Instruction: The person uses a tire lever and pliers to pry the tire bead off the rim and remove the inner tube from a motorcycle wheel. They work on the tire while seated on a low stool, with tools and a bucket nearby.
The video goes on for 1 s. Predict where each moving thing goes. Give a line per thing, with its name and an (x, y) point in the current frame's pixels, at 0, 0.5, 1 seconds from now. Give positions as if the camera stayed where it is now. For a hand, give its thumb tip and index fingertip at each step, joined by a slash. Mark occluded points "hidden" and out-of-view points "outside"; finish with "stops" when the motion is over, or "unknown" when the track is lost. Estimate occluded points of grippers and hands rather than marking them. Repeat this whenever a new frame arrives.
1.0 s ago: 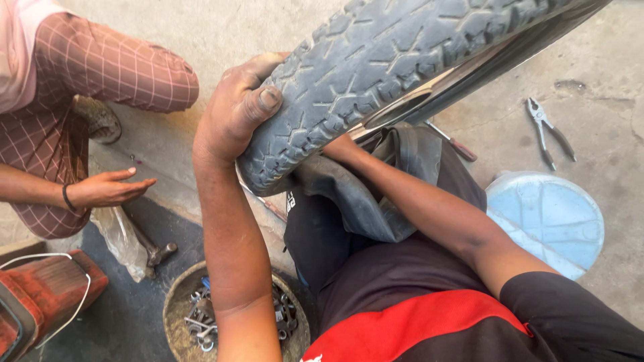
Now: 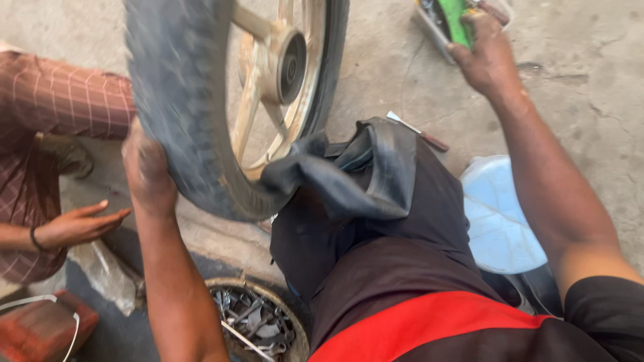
motorcycle wheel with tire: (236, 85) (256, 130) (257, 129)
black rubber inner tube: (352, 176) (341, 187) (357, 194)
plastic tray with green items: (458, 22) (445, 47) (445, 47)
left hand: (153, 151)/(165, 111) (195, 202)/(203, 148) (190, 186)/(208, 136)
right hand: (445, 49)/(456, 23) (321, 163)/(307, 154) (310, 173)/(291, 159)

